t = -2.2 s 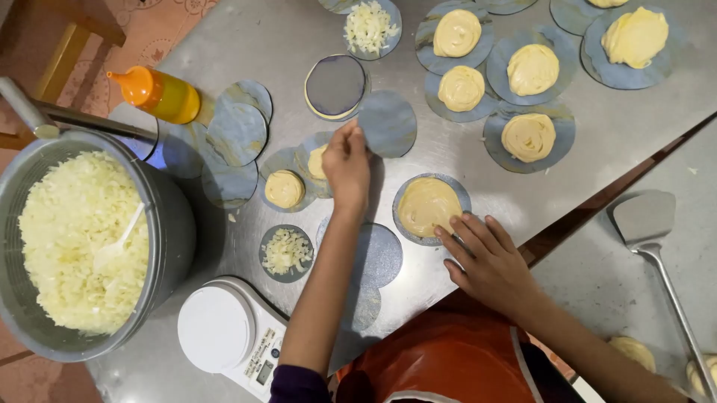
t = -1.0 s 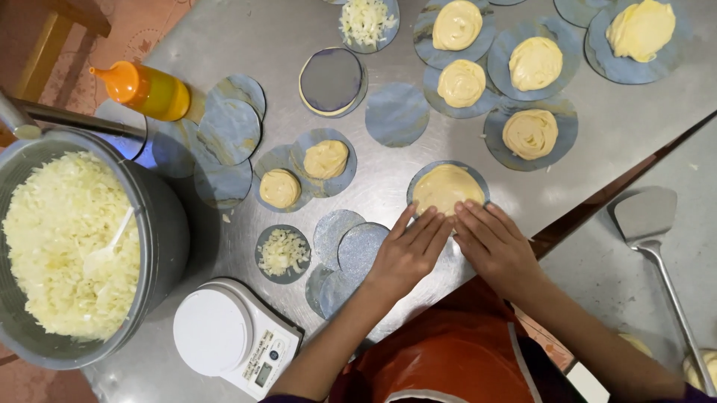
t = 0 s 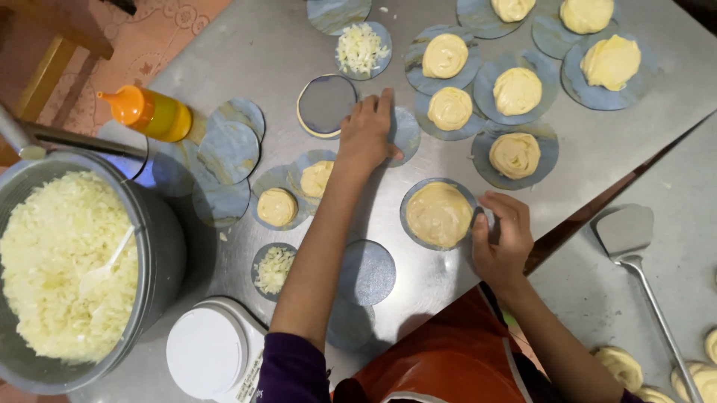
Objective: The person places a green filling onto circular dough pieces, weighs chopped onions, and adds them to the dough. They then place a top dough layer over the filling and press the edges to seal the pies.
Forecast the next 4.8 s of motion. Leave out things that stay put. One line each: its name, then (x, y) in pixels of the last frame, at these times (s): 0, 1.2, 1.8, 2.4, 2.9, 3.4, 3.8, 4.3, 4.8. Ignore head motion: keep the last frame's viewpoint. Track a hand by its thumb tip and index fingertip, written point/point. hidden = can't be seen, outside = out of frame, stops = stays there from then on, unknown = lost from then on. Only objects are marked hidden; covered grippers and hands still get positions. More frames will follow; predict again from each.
blue round liner with black grid back: (399, 135) (526, 171) (492, 175) (499, 166) (488, 167) (496, 162) (507, 169) (504, 172) (494, 175)
large dough piece on blue liner: (514, 154) (523, 177) (497, 177) (491, 174) (491, 170) (502, 174) (502, 174) (502, 177) (511, 181)
left hand: (399, 159)/(387, 93) (529, 144)/(529, 128) (539, 150)/(543, 108) (535, 223)/(511, 166) (528, 217)/(498, 165) (518, 198)/(508, 183) (513, 190)/(498, 173) (523, 190)/(511, 179) (509, 183)/(507, 166)
right hand: (485, 212)/(483, 198) (529, 174)/(541, 168) (535, 179)/(551, 177) (531, 180)/(540, 176) (530, 175)/(543, 171) (547, 189)/(550, 182) (528, 205)/(525, 199) (534, 201)/(533, 197) (500, 214)/(507, 197)

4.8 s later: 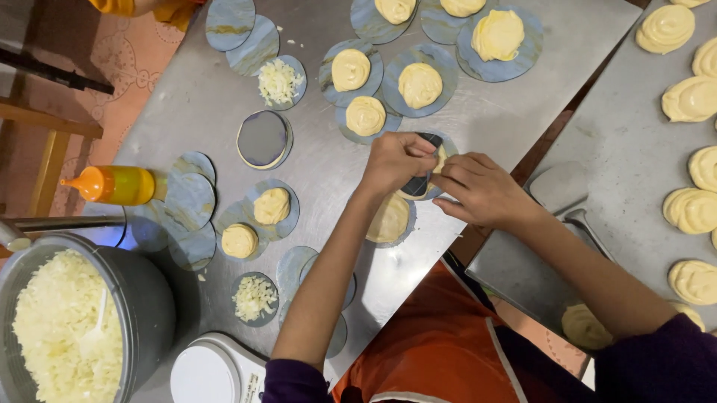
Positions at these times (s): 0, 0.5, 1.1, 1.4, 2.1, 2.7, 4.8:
blue round liner with black grid back: (421, 163) (379, 152) (328, 167) stops
left hand: (437, 167)/(433, 152) (358, 147)/(360, 139) (427, 186)/(416, 152) (426, 191)/(422, 160) (261, 381)/(239, 367) outside outside
right hand: (434, 198)/(437, 181) (440, 196)/(447, 183) (438, 178)/(424, 148) (448, 182)/(436, 144) (432, 279)/(412, 260) outside (372, 294)/(362, 279)

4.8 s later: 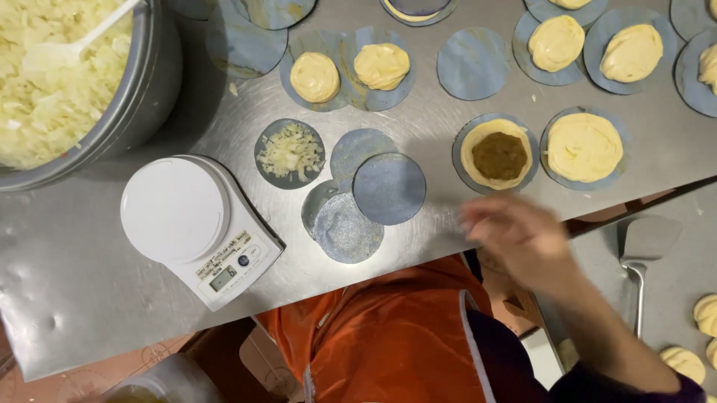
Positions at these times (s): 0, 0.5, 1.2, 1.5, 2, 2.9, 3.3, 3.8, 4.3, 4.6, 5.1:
blue round liner with black grid back: (473, 64) (473, 64) (473, 64) (471, 69) (509, 79) (437, 84) (444, 96) (429, 103) (425, 98) (427, 100) (455, 70)
small dough piece on blue liner: (381, 66) (381, 66) (381, 66) (381, 66) (381, 66) (421, 97) (438, 86) stops
green filling patty: hidden (599, 172) (597, 146) stops
left hand: outside/(226, 372) (468, 249)/(464, 211) (152, 348)/(139, 339) (249, 286)/(244, 267) (377, 127)/(366, 22) (384, 113)/(363, 61) (437, 33)/(443, 22) (496, 37)/(472, 3) (487, 70)/(479, 17) (485, 73)/(480, 25) (448, 7)/outside
right hand: (475, 231)/(464, 209) (589, 187)/(589, 169) (641, 113)/(652, 92) (464, 101)/(476, 25) (514, 77)/(534, 61) (433, 116)/(424, 80) (554, 80)/(552, 53) (506, 226)/(490, 216) (456, 218)/(448, 214) (453, 222)/(445, 215) (450, 226)/(442, 218)

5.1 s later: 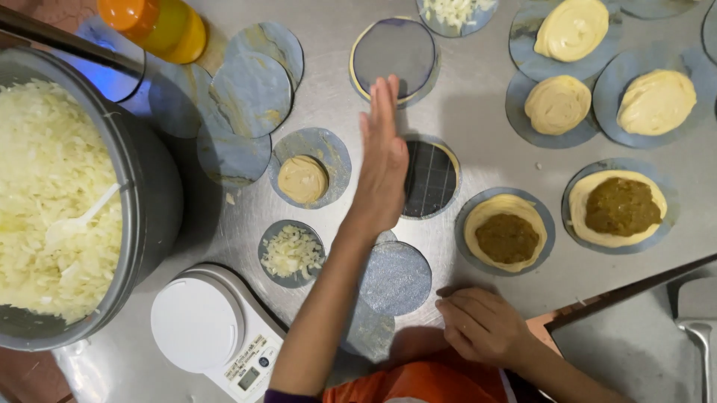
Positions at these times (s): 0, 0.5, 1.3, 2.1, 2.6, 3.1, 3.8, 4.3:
blue round liner with black grid back: (423, 177) (411, 171) (415, 177) (409, 168) (407, 157) (409, 154) (411, 157) (401, 152)
small dough piece on blue liner: (427, 177) (427, 177) (427, 177) (427, 177) (427, 177) (427, 177) (414, 162) (422, 172)
left hand: (394, 141)/(380, 79) (477, 222)/(426, 161) (416, 165)/(416, 151) (399, 211)/(409, 216) (423, 198)/(414, 193) (430, 192)/(422, 187) (426, 191)/(427, 190) (403, 176)/(402, 169)
right hand: (449, 316)/(441, 306) (441, 303)/(433, 295) (442, 304)/(431, 294) (512, 231)/(501, 232) (447, 207)/(447, 196) (450, 206)/(449, 193) (436, 214)/(438, 187) (437, 210)/(439, 182)

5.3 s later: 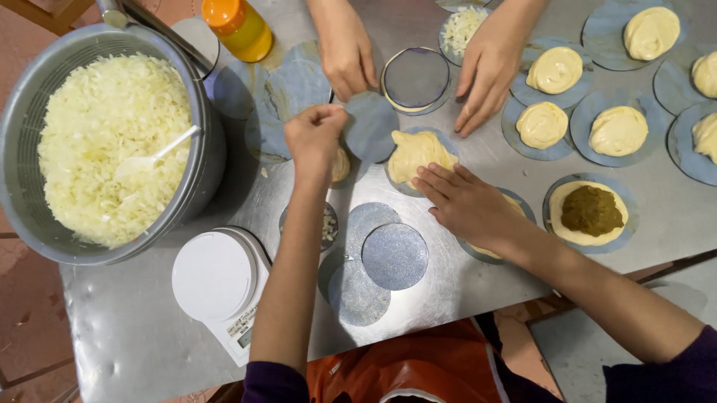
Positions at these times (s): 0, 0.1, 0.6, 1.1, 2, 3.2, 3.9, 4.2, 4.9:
blue round liner with black grid back: (370, 127) (353, 113) (353, 128) stops
small dough piece on blue liner: (420, 158) (419, 159) (450, 149) (450, 154) (423, 166) (425, 164) (425, 165) (410, 164) (453, 183)
left hand: (343, 117)/(343, 111) (320, 106)/(318, 98) (344, 103)/(350, 96) (426, 172)/(419, 144) (414, 148)/(424, 123) (417, 179)/(412, 141) (440, 197)/(442, 172) (436, 217)/(425, 179) (454, 208)/(445, 165)
right hand: (428, 209)/(417, 181) (428, 209)/(415, 183) (459, 158)/(464, 138) (454, 149)/(462, 130) (451, 151)/(449, 136) (442, 206)/(440, 195) (454, 175)/(444, 159) (438, 169)/(427, 153) (449, 230)/(451, 197)

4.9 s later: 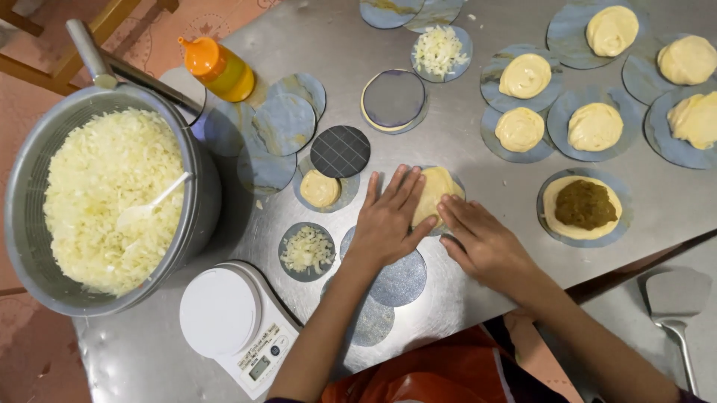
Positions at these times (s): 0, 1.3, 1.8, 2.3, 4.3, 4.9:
small dough piece on blue liner: (434, 196) (429, 198) (423, 210) hidden (432, 201) (432, 201)
left hand: (439, 218)/(426, 178) (393, 234)/(388, 190) outside/(205, 378) outside outside outside
right hand: (438, 241)/(436, 209) (466, 231)/(464, 221) (447, 180)/(442, 157) (259, 348)/(248, 348) (442, 195)/(442, 177) (452, 191)/(446, 168)

